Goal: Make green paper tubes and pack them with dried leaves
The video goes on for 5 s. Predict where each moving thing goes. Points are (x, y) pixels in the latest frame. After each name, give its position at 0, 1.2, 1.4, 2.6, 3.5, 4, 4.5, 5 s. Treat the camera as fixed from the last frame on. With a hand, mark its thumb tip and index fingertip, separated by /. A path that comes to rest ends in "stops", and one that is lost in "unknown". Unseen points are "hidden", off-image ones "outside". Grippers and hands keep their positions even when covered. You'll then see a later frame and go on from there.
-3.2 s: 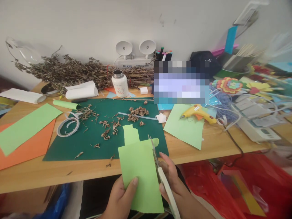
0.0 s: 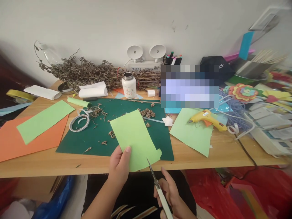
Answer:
white-handled scissors: (158, 187) (155, 187) (154, 184) (155, 185) (154, 185) (153, 186) stops
rectangular green paper piece: (135, 140) (141, 143) (140, 143) (141, 142) (143, 145) (143, 147) (139, 147) (138, 148)
left hand: (129, 146)/(133, 145) (134, 149)/(139, 151) (134, 149)/(138, 155) (135, 147)/(137, 154) (136, 152)/(137, 161) (135, 153)/(136, 163) (133, 156)/(133, 167) (133, 158)/(136, 165)
right hand: (166, 210)/(160, 168) (158, 206)/(155, 167) (155, 207)/(154, 168) (152, 200)/(160, 194) (157, 204)/(158, 195) (154, 205)/(158, 197) (151, 209)/(156, 194) (152, 213)/(154, 194)

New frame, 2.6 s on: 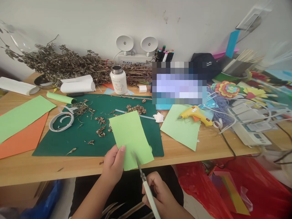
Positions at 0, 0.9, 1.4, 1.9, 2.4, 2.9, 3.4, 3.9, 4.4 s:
rectangular green paper piece: (131, 140) (132, 143) (132, 145) (128, 146) (128, 147) (129, 148) (129, 148) (135, 152) (142, 156)
left hand: (124, 146)/(127, 153) (125, 151)/(126, 160) (124, 152)/(126, 162) (122, 155)/(122, 167) (121, 158)/(125, 165) (123, 158)/(126, 166) (123, 159)/(126, 167) (128, 161)/(132, 169) (135, 165)/(135, 178)
right hand: (141, 198)/(149, 191) (146, 202)/(147, 192) (143, 204)/(148, 194) (139, 208)/(146, 192) (141, 212)/(144, 192) (141, 208)/(145, 194) (143, 206)/(146, 191) (144, 206)/(145, 189) (151, 203)/(149, 184)

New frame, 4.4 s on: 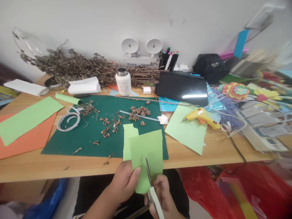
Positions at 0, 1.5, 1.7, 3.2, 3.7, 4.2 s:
white-handled scissors: (152, 187) (148, 184) (147, 184) hidden hidden hidden
rectangular green paper piece: (146, 158) (143, 157) (142, 158) (149, 167) (149, 171) (154, 170)
left hand: (139, 167)/(139, 180) (137, 167)/(138, 177) (135, 166)/(137, 176) (139, 181)/(140, 191) (137, 185)/(141, 189) (141, 159)/(139, 170)
right hand: (155, 207)/(153, 187) (145, 200)/(155, 201) (143, 199)/(154, 199) unknown

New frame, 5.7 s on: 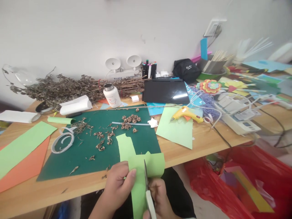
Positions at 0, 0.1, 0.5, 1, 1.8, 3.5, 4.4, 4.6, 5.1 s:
white-handled scissors: (148, 190) (147, 189) (146, 186) (135, 167) (158, 151) hidden (162, 136) (159, 135) (159, 135)
rectangular green paper piece: (146, 173) (146, 173) (147, 170) (140, 149) (143, 149) (129, 142) (112, 144) (141, 157) (141, 160)
narrow green paper strip: hidden hidden hidden (125, 167) (108, 154) (96, 143) stops
left hand: (133, 168)/(127, 185) (133, 168)/(126, 184) (132, 168)/(127, 185) (121, 147)/(117, 160) (102, 139)/(101, 149) (117, 145)/(114, 143) (108, 153)/(114, 153) (129, 174)/(138, 179) (128, 166)/(127, 167)
right hand: outside/(146, 190) outside/(146, 191) (140, 209)/(149, 191) (127, 181)/(137, 171) (157, 156)/(158, 150) unknown

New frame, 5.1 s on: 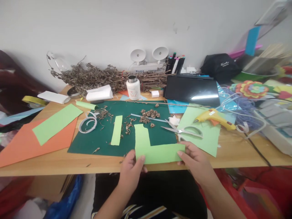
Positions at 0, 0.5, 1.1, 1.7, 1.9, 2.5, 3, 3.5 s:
rectangular green paper piece: (161, 154) (153, 146) (189, 123) (187, 117) (187, 117) (189, 117) (184, 123) (143, 143)
narrow green paper strip: (117, 130) (117, 130) (117, 130) (118, 125) (136, 132) (141, 134) (141, 137) (136, 132)
notched green paper strip: (142, 137) (142, 137) (142, 137) (142, 137) (142, 137) (141, 145) (139, 146) (136, 127)
left hand: (146, 157)/(144, 157) (141, 147)/(141, 140) (124, 139)/(118, 127) (108, 135)/(111, 131) (129, 147)/(133, 141) (143, 163)/(142, 146) (132, 160)/(134, 149) (126, 143)/(131, 134)
right hand: (178, 150)/(176, 146) (169, 145)/(165, 144) (200, 124)/(200, 121) (189, 140)/(185, 136) (179, 145)/(177, 139) (181, 124)/(181, 123) (197, 137)/(194, 141) (153, 162)/(143, 155)

